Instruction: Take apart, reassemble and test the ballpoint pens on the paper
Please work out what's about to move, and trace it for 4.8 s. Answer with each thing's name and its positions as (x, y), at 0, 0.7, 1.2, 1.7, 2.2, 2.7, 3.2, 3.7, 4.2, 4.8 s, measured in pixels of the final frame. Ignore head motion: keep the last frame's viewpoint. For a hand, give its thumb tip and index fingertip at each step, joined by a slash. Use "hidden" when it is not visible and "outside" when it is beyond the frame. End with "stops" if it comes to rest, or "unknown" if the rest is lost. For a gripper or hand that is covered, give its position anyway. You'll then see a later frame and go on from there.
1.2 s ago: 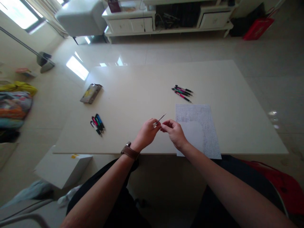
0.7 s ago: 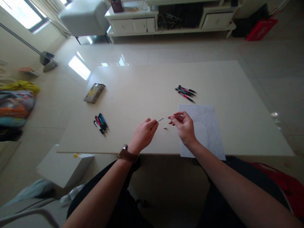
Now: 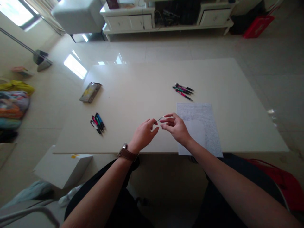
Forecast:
white and black ballpoint pen: (154, 124) (146, 124) (152, 124) (154, 126) (154, 126) (155, 128) (154, 125) (154, 127) (155, 124) (156, 125)
black pen grip section: hidden (153, 123) (170, 115) (166, 117) (169, 116) (159, 126) (159, 124) (158, 126) (159, 123) (160, 124)
left hand: (158, 127)/(157, 126) (153, 127)/(151, 128) (157, 126)/(157, 127) (158, 128)/(157, 128) (157, 127)/(157, 129) (159, 131)/(157, 131) (155, 126)/(155, 127) (155, 127)/(153, 129) (156, 125)/(156, 129) (156, 123)/(155, 131)
right hand: (161, 125)/(164, 119) (160, 127)/(161, 127) (172, 113)/(174, 113) (168, 115)/(171, 115) (172, 115)/(174, 115) (161, 126)/(162, 126) (163, 124)/(162, 126) (165, 129)/(162, 132) (165, 127)/(160, 127) (163, 123)/(166, 125)

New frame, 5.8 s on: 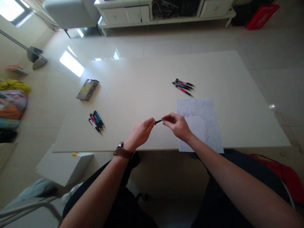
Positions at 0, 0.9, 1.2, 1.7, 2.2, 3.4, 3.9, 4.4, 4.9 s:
white and black ballpoint pen: (155, 122) (155, 126) (154, 125) (156, 127) (155, 126) (166, 125) (213, 120) (217, 110) (206, 104)
left hand: (156, 122)/(155, 128) (154, 128)/(153, 127) (154, 127)/(153, 127) (156, 128)/(154, 128) (156, 129)/(154, 128) (167, 125)/(168, 125) (191, 135)/(194, 125) (189, 145)/(197, 136) (191, 145)/(197, 137)
right hand: (162, 121)/(161, 120) (164, 118)/(168, 129) (163, 120)/(166, 127) (163, 118)/(169, 129) (163, 119)/(166, 127) (172, 124)/(168, 123) (209, 120)/(208, 122) (233, 93)/(228, 107) (218, 93)/(211, 97)

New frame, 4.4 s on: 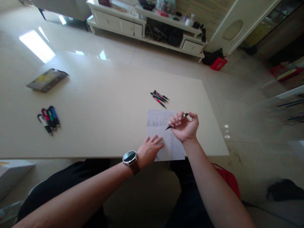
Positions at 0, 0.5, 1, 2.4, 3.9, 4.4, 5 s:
white and black ballpoint pen: (177, 122) (169, 115) (169, 117) (167, 118) (161, 129) (161, 129) (166, 122)
right hand: (188, 109)/(184, 120) (179, 108)/(173, 110) (178, 108)/(173, 110) (177, 107)/(175, 116) (153, 130)/(153, 131) (153, 130)/(154, 132) (158, 118)/(157, 122)

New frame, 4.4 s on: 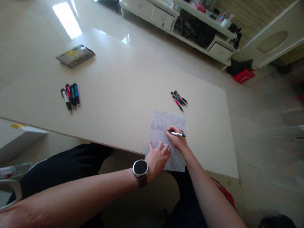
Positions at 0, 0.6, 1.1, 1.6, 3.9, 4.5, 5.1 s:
white and black ballpoint pen: (176, 134) (185, 129) (181, 127) (191, 135) (176, 103) stops
blue ballpoint pen: (77, 94) (77, 94) (77, 94) (77, 94) (94, 92) (156, 125) (163, 126)
scribbled sheet of paper: (167, 140) (167, 140) (167, 140) (190, 143) stops
left hand: (166, 156)/(170, 149) (165, 157)/(171, 150) (166, 157)/(171, 149) (174, 171)/(179, 162) unknown
right hand: (167, 132)/(167, 134) (177, 122)/(174, 125) (177, 126)/(178, 131) (185, 136)/(189, 127) (116, 98)/(118, 99) (164, 124)/(164, 132) (166, 128)/(167, 128)

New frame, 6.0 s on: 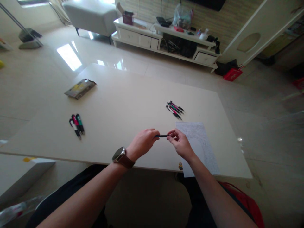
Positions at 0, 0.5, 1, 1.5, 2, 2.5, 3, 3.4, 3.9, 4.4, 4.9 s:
blue ballpoint pen: (159, 136) (159, 136) (159, 136) (157, 136) (144, 132) (138, 133) (137, 138) stops
black pen grip section: hidden hidden hidden (172, 134) (177, 132) (176, 134) (175, 132) (176, 132) (175, 133) (167, 138) (166, 140)
thin ink refill: hidden hidden hidden hidden (166, 134) (165, 136) (164, 136) (162, 134) (152, 133) stops
left hand: (160, 138)/(160, 139) (160, 138)/(161, 139) (159, 138)/(160, 139) (161, 139)/(161, 133) (145, 133)/(145, 134) (140, 133)/(140, 129) (157, 138)/(158, 140) (154, 138)/(155, 140) (146, 138)/(147, 141) (155, 140)/(154, 139) (158, 138)/(158, 141)
right hand: (167, 136)/(168, 136) (167, 135)/(168, 136) (164, 138)/(166, 134) (167, 132)/(168, 133) (173, 130)/(175, 130) (169, 131)/(170, 132) (169, 130)/(170, 132) (173, 129)/(173, 130) (170, 131)/(170, 131) (163, 137)/(163, 138) (162, 138)/(163, 139)

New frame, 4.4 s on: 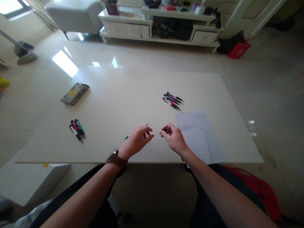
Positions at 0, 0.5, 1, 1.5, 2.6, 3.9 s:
black pen grip section: (165, 132) (164, 134) (164, 135) (159, 134) (154, 135) (156, 133)
small pen spring: hidden (158, 133) (139, 122) stops
left hand: (153, 136)/(152, 134) (156, 133)/(156, 135) (140, 123)/(140, 123) (162, 137)/(161, 138) (155, 136)/(156, 137) (155, 135)/(156, 135)
right hand: (160, 131)/(161, 132) (160, 132)/(161, 133) (164, 130)/(163, 136) (162, 129)/(163, 133) (157, 134)/(159, 136) (162, 137)/(160, 138)

